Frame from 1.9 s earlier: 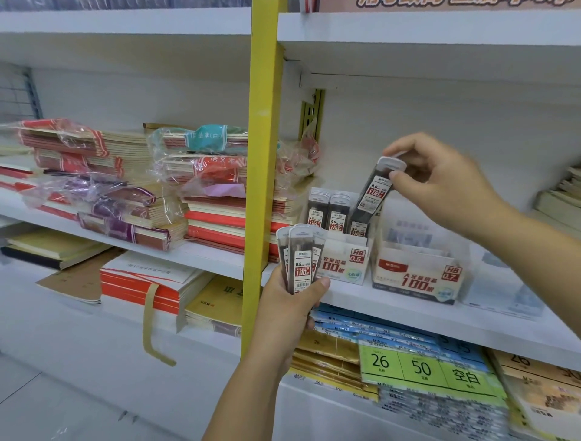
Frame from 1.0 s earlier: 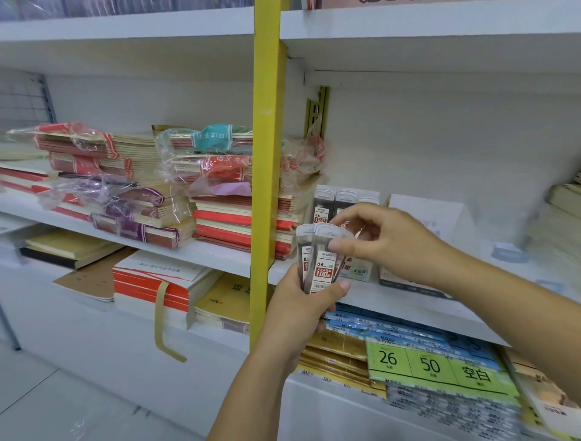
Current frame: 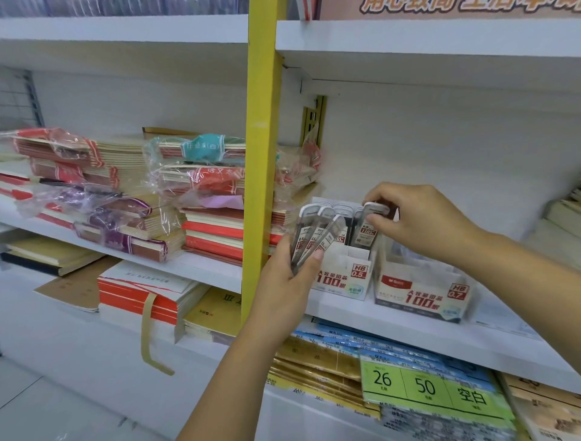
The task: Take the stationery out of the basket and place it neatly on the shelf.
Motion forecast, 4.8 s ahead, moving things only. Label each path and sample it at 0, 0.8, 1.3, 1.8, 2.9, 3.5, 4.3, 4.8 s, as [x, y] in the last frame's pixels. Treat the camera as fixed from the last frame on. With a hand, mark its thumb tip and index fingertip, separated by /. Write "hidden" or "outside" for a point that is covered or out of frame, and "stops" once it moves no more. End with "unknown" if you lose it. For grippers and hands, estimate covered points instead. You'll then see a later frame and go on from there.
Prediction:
pencil lead case: [367, 228] [364, 235] [363, 240] hidden hidden hidden hidden hidden
pencil lead case: [324, 240] [344, 263] [389, 204] [365, 225] [361, 236] hidden hidden hidden
pencil lead case: [313, 235] [324, 249] [313, 236] [320, 238] [375, 195] [368, 211] [359, 237] [359, 237]
pencil lead case: [302, 233] [306, 249] [292, 240] [304, 238] [313, 241] [286, 245] [335, 200] [317, 231]
pencil lead case: hidden hidden hidden hidden [294, 239] [263, 243] [262, 259] [270, 257]
left hand: [318, 247]/[320, 236] [339, 266]/[340, 253] [303, 246]/[313, 239] [314, 247]/[323, 238] [305, 243]/[313, 235] [277, 245]/[284, 237] [268, 256]/[275, 244] [272, 258]/[280, 252]
right hand: [366, 217]/[362, 205] [346, 240]/[344, 223] [396, 183]/[409, 173] [360, 208]/[363, 195] [379, 168]/[386, 165] [318, 213]/[320, 196] [339, 183]/[339, 172] [313, 211]/[310, 196]

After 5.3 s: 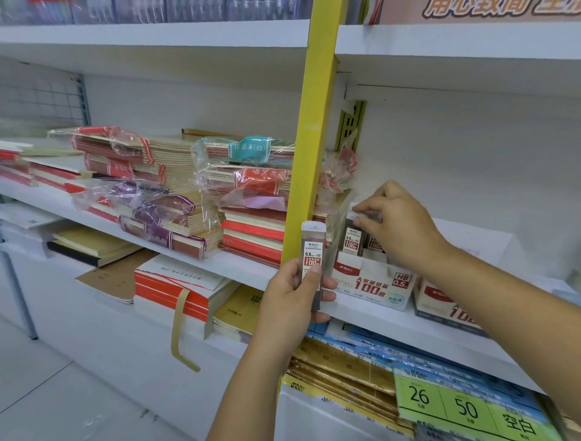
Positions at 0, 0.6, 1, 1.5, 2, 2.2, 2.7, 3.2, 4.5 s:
pencil lead case: [312, 260] [383, 201] [357, 231] [355, 236] stops
left hand: [315, 259]/[323, 256] [343, 264]/[338, 238] [351, 279]/[349, 240] [349, 296]/[350, 264] outside outside outside outside outside/[435, 395]
right hand: [354, 214]/[353, 207] [397, 179]/[395, 165] [362, 213]/[363, 197] [411, 229]/[397, 215] outside outside outside outside [480, 379]/[478, 364]

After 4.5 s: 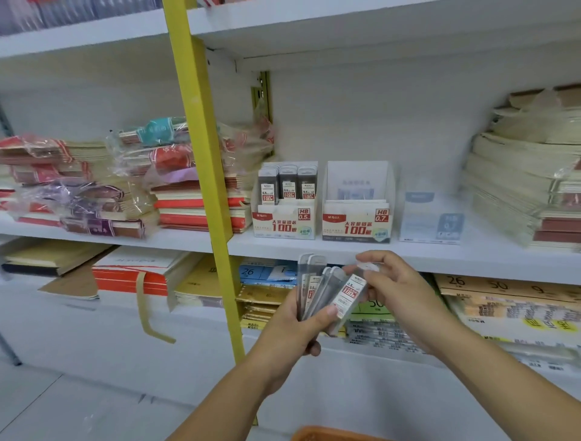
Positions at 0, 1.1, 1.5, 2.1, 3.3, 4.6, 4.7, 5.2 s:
pencil lead case: [349, 296] [260, 180] [246, 167] [246, 167] hidden hidden hidden hidden
pencil lead case: [330, 293] [221, 222] [223, 217] [250, 208] [255, 186] [236, 182] stops
pencil lead case: [321, 291] [219, 225] [221, 219] [226, 224] [222, 225] [277, 176] [284, 159] [283, 190]
pencil lead case: [313, 284] [209, 227] [213, 220] [215, 223] [205, 230] [235, 230] [237, 231] [241, 229]
pencil lead case: [303, 282] [199, 228] [200, 222] hidden hidden hidden hidden [227, 229]
left hand: [339, 308]/[330, 288] [234, 232]/[225, 224] [239, 227]/[238, 222] [242, 221]/[246, 220] [224, 223]/[228, 222] [246, 225]/[253, 221] [245, 226]/[255, 222] [242, 228]/[251, 221]
right hand: [358, 267]/[354, 257] [261, 165]/[259, 153] [241, 186]/[236, 188] [259, 186]/[262, 180] [262, 172]/[257, 165] [288, 152]/[292, 140] [290, 135]/[293, 123] [281, 174]/[279, 165]

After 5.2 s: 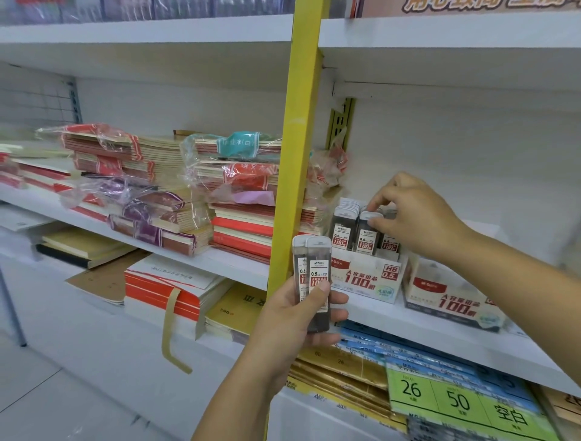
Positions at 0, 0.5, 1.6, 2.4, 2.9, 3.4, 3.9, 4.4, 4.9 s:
pencil lead case: [367, 236] [371, 213] hidden hidden hidden hidden hidden hidden hidden
pencil lead case: [319, 280] [339, 278] hidden hidden hidden hidden hidden hidden hidden
pencil lead case: [301, 275] [317, 275] [354, 240] [367, 236] hidden hidden hidden [369, 238] [369, 238]
left hand: [325, 282]/[330, 270] [343, 283]/[341, 274] [353, 263]/[356, 248] [358, 282]/[352, 236] outside outside outside outside [438, 416]/[419, 377]
right hand: [366, 217]/[366, 206] [340, 246]/[335, 236] [363, 215]/[356, 199] [368, 216]/[366, 201] outside outside outside outside [441, 374]/[445, 361]

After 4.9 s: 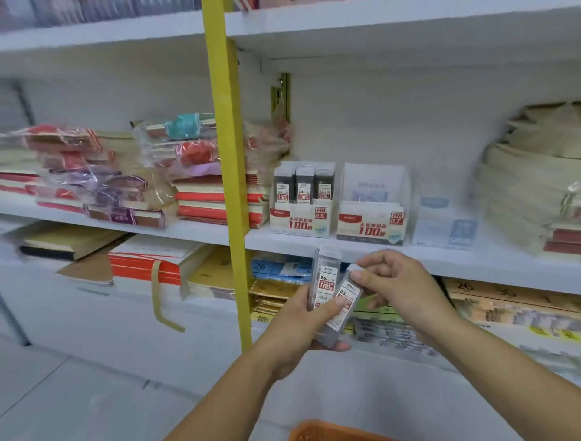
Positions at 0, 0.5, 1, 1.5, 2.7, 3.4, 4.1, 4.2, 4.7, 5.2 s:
pencil lead case: [343, 301] [311, 154] [299, 183] [291, 176] [291, 176] hidden hidden hidden hidden hidden
pencil lead case: [326, 282] [265, 225] [262, 219] [289, 219] [314, 191] hidden hidden hidden hidden hidden
pencil lead case: hidden hidden [249, 216] [276, 213] [283, 221] [321, 180] [316, 191] [316, 193] hidden hidden
pencil lead case: hidden hidden hidden hidden [266, 215] [269, 217] [296, 212] [311, 177] [322, 184] hidden
pencil lead case: hidden hidden hidden hidden hidden hidden [271, 207] [270, 212] [267, 214] [288, 204]
left hand: [347, 298]/[340, 280] [273, 233]/[277, 227] [266, 225]/[264, 216] [292, 224]/[291, 215] [281, 221]/[283, 212] [268, 219]/[278, 214] [283, 216]/[293, 213] [276, 217]/[290, 214] [271, 219]/[286, 220] [294, 212]/[301, 210]
right hand: [350, 273]/[355, 265] [325, 142]/[326, 124] [301, 171]/[302, 161] [289, 203]/[288, 190] [300, 171]/[299, 174] [314, 166]/[317, 149] [298, 189]/[297, 178] [319, 152]/[322, 142] [318, 167]/[313, 158] [299, 179]/[289, 172]

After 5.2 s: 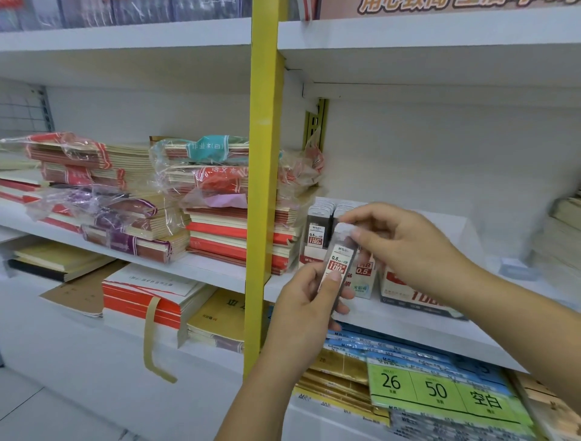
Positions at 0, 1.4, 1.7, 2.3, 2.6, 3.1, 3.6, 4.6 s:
pencil lead case: [338, 264] [345, 235] stops
bunch of pencil lead cases: hidden hidden hidden outside outside outside outside [417, 412]
left hand: [335, 267]/[345, 266] [346, 327]/[346, 299] outside outside outside outside outside [441, 436]/[420, 405]
right hand: [348, 228]/[336, 219] [451, 280]/[437, 274] outside outside outside outside outside [450, 421]/[446, 366]

